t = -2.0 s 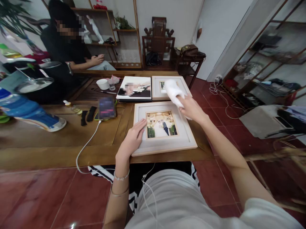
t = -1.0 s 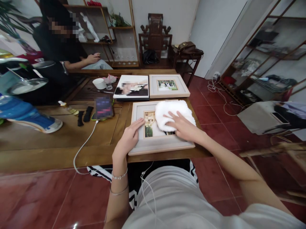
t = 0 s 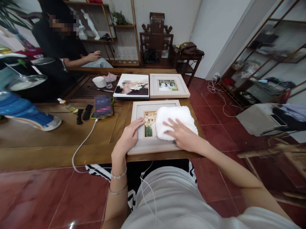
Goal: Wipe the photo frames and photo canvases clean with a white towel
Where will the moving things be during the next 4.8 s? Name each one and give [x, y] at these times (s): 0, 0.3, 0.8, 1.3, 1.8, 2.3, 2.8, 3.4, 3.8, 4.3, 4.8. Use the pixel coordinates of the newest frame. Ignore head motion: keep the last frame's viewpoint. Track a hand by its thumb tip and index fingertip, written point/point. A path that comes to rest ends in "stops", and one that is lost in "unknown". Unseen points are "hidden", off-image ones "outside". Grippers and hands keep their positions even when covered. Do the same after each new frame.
white towel: [175, 123] [174, 100] [178, 141] [172, 100] [177, 142] [171, 102] [172, 141] [168, 108] [168, 143] [167, 101] [168, 144]
right hand: [180, 138]/[164, 133] [172, 113]/[163, 107] [188, 159]/[168, 158] [167, 111]/[160, 105] [182, 158]/[168, 157] [167, 115]/[158, 109] [176, 157]/[161, 156] [165, 121]/[154, 117] [174, 160]/[158, 161] [162, 114]/[152, 109] [173, 161]/[156, 163]

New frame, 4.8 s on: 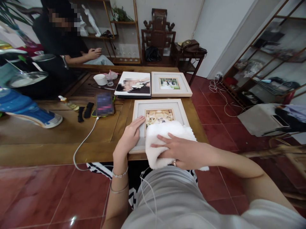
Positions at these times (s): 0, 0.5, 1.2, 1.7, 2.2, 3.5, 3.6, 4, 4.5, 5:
white towel: [169, 143] [165, 103] [184, 124] [148, 97] [180, 103] [184, 139] [181, 141] [176, 100] [177, 144] [174, 96]
left hand: [139, 127]/[147, 119] [142, 123]/[142, 111] [147, 127]/[148, 118] [145, 127]/[147, 119] [144, 127]/[146, 119] [139, 126]/[147, 119] stops
right hand: [174, 160]/[157, 162] [158, 118]/[148, 111] [193, 139]/[179, 140] [153, 108]/[146, 109] [180, 108]/[172, 112] [187, 152]/[171, 151] [188, 156]/[169, 155] [175, 114]/[164, 107] [183, 157]/[164, 159] [174, 110]/[161, 106]

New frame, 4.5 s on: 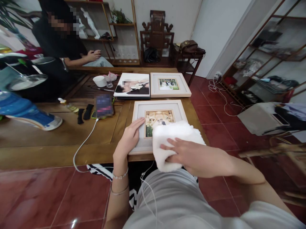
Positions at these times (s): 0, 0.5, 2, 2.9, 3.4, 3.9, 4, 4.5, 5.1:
white towel: [177, 144] [173, 97] [169, 146] [169, 151] [155, 115] [191, 131] [190, 126] [147, 100] [185, 105]
left hand: [139, 127]/[147, 120] [139, 127]/[147, 121] [140, 127]/[147, 120] [143, 125]/[144, 117] [139, 124]/[139, 112] [144, 126]/[146, 117] stops
right hand: [183, 157]/[164, 159] [173, 110]/[161, 107] [175, 162]/[156, 163] [176, 168]/[158, 167] [154, 129]/[142, 123] [194, 144]/[179, 147] [202, 133]/[188, 140] [155, 106]/[144, 105] [189, 114]/[179, 117]

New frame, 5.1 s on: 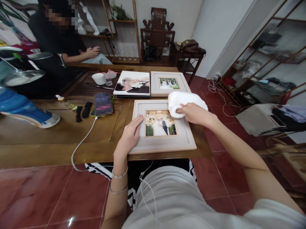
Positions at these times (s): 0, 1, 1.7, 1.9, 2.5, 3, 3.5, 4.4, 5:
white towel: [185, 104] [176, 104] [176, 101] [175, 103] [174, 115] [175, 118] [171, 118] [169, 125] [167, 125]
right hand: [189, 114]/[179, 116] [174, 117]/[165, 111] [172, 114]/[163, 106] [170, 117]/[162, 111] [170, 129]/[160, 122] [172, 131]/[162, 127] [169, 131]/[158, 126] [168, 138]/[155, 133] [168, 138]/[156, 137]

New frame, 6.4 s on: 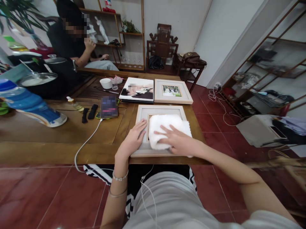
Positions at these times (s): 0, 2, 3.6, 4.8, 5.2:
white towel: [169, 132] [184, 134] hidden [182, 138] [182, 138]
light wooden frame with golden-toned wedding photo: [163, 128] [163, 128] [162, 128] [122, 93] [172, 82]
left hand: [146, 130]/[150, 123] [147, 131]/[148, 122] [142, 128]/[136, 116] [94, 109]/[89, 100] [153, 85]/[151, 81]
right hand: [173, 145]/[157, 143] [190, 140]/[181, 144] unknown

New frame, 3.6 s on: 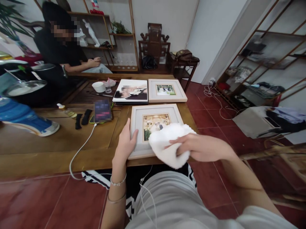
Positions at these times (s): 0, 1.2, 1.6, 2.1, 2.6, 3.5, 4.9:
white towel: hidden [179, 136] [179, 136] [179, 136] [179, 136] [179, 136] [172, 129]
light wooden frame with golden-toned wedding photo: [157, 128] [111, 96] [164, 81] [166, 84] [165, 86] stops
left hand: [137, 129]/[131, 118] [84, 114]/[78, 105] [146, 85]/[143, 81] [152, 92]/[149, 86] [153, 98]/[155, 96] [153, 100]/[157, 94] [159, 143]/[172, 133]

